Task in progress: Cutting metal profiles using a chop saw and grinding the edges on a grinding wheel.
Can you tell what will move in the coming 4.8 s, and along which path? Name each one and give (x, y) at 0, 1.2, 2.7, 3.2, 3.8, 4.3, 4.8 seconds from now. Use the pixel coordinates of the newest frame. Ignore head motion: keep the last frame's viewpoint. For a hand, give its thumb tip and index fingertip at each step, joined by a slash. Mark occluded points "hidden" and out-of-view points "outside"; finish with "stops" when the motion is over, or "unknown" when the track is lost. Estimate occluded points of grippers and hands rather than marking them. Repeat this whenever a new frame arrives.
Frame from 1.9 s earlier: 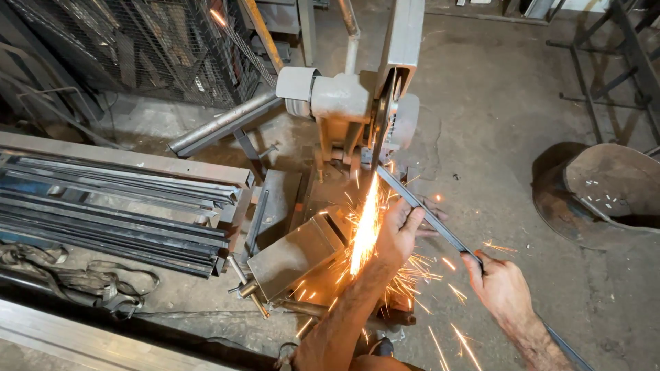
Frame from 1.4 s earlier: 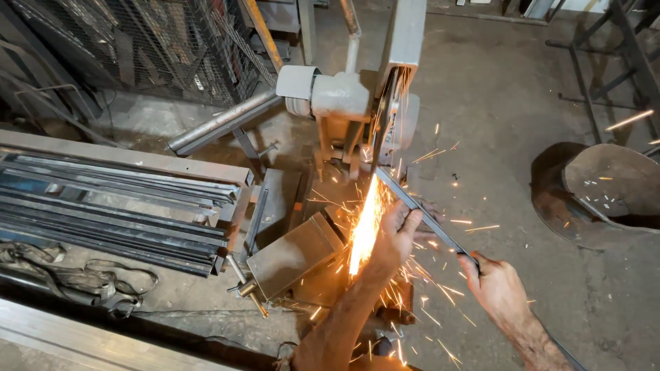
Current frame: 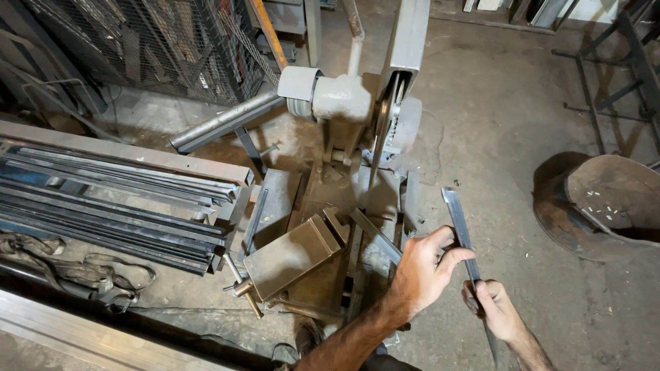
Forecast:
steel angle profile with mitred end: (477, 292) (474, 243) (474, 298) (471, 304) (485, 260) (496, 261) (516, 280)
left hand: (471, 249)/(462, 250) (424, 188)/(431, 183) (481, 251)/(464, 241) (474, 255)/(462, 248) (421, 207)/(437, 205) (426, 205)/(443, 207) (458, 221)/(474, 222)
right hand: (482, 283)/(480, 307) (462, 235)/(469, 248) (484, 290)/(482, 317) (480, 301)/(474, 328) (473, 261)/(488, 263) (482, 262)/(508, 269) (502, 279)/(519, 288)

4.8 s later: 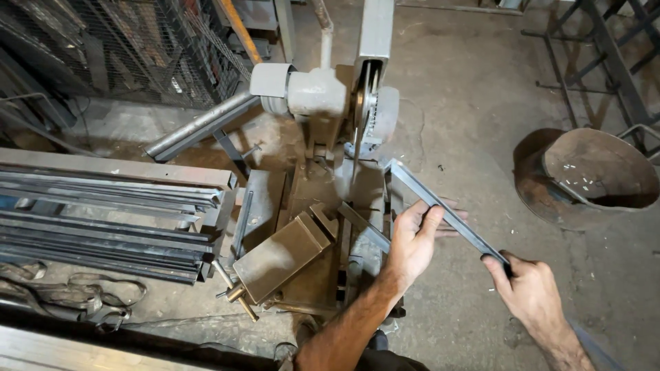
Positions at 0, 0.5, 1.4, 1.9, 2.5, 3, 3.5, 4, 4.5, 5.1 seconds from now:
steel angle profile with mitred end: (499, 259) (452, 265) (423, 265) (418, 259) (438, 305) (457, 320) (452, 309) (447, 280) (442, 272) (438, 273)
left hand: (440, 205)/(455, 205) (420, 207)/(420, 211) (392, 211)/(396, 215) (390, 207)/(394, 209) (417, 253)/(415, 254) (453, 249)/(436, 254) (445, 232)/(430, 245) (416, 207)/(413, 211) (405, 201)/(404, 206) (402, 201)/(401, 205)
right hand: (487, 259)/(503, 266) (452, 261)/(459, 291) (416, 262)/(426, 286) (412, 257)/(420, 280) (438, 305)/(447, 329) (465, 308)/(457, 340) (458, 297)/(444, 319) (452, 268)/(449, 300) (446, 261)/(444, 296) (441, 263)/(441, 297)

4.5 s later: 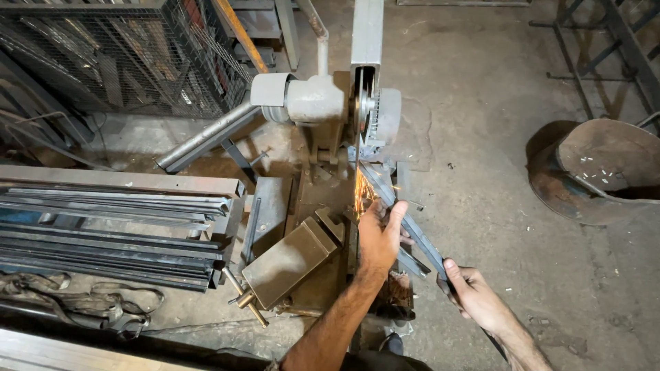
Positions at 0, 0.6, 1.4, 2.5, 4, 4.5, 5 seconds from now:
steel angle profile with mitred end: (445, 273) (441, 274) (438, 294) (430, 302) (420, 318) (449, 308) (459, 304)
left hand: (403, 204)/(403, 208) (400, 204)/(401, 207) (399, 216)/(400, 223) (396, 225)/(398, 225) (390, 238)/(393, 238) (416, 234)/(410, 251) (419, 235)/(407, 249)
right hand: (450, 262)/(450, 297) (445, 264)/(447, 298) (442, 280)/(443, 314) (437, 292)/(434, 326) (434, 312)/(429, 345) (453, 314)/(453, 314) (473, 304)/(461, 306)

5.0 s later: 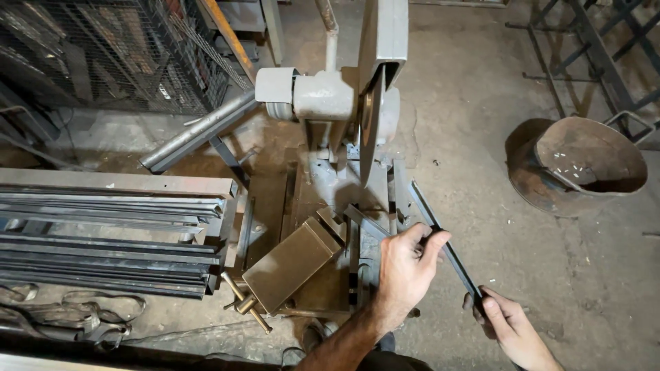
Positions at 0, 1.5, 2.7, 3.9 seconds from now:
steel angle profile with mitred end: (480, 300) (490, 312) (439, 272) (438, 287)
left hand: (449, 234)/(434, 247) (462, 235)/(446, 237) (402, 202)/(406, 206) (402, 217)/(407, 220)
right hand: (486, 299)/(473, 301) (489, 296)/(487, 321) (438, 256)/(430, 278) (439, 273)/(434, 294)

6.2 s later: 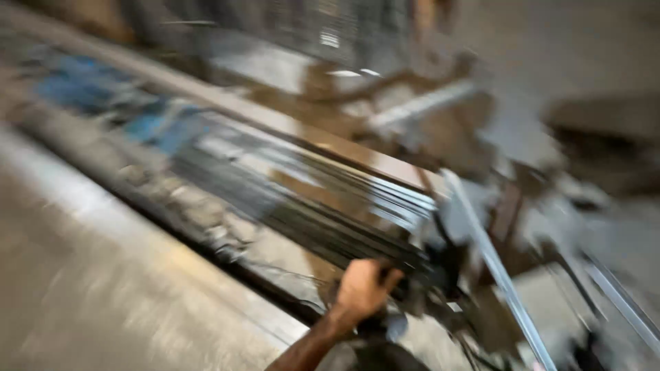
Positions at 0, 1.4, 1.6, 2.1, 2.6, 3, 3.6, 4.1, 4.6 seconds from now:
steel angle profile with mitred end: hidden hidden outside outside outside outside outside (312, 369) (288, 370)
left hand: (406, 282)/(403, 275) (315, 158)/(319, 144) (316, 153)/(319, 145) (321, 252)/(318, 252) (381, 318)/(380, 303) (382, 311)/(383, 301) (339, 314)/(342, 304) (288, 177)/(302, 167) (293, 172)/(300, 164)

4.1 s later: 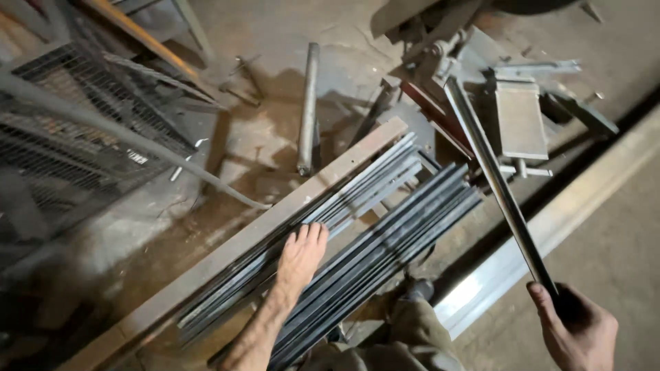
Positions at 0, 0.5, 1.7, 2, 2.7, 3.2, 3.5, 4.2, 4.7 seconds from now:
steel angle profile with mitred end: (549, 289) (561, 308) outside outside outside outside outside outside outside
steel angle profile with mitred end: (309, 229) (331, 219) outside outside outside outside outside outside outside
left hand: (322, 250)/(320, 230) (328, 239)/(323, 228) outside outside outside outside outside outside outside
right hand: (534, 287)/(548, 292) (549, 306)/(552, 315) outside outside (619, 4)/outside (601, 13)/outside (596, 16)/outside (582, 24)/(587, 3) (575, 32)/(576, 14)

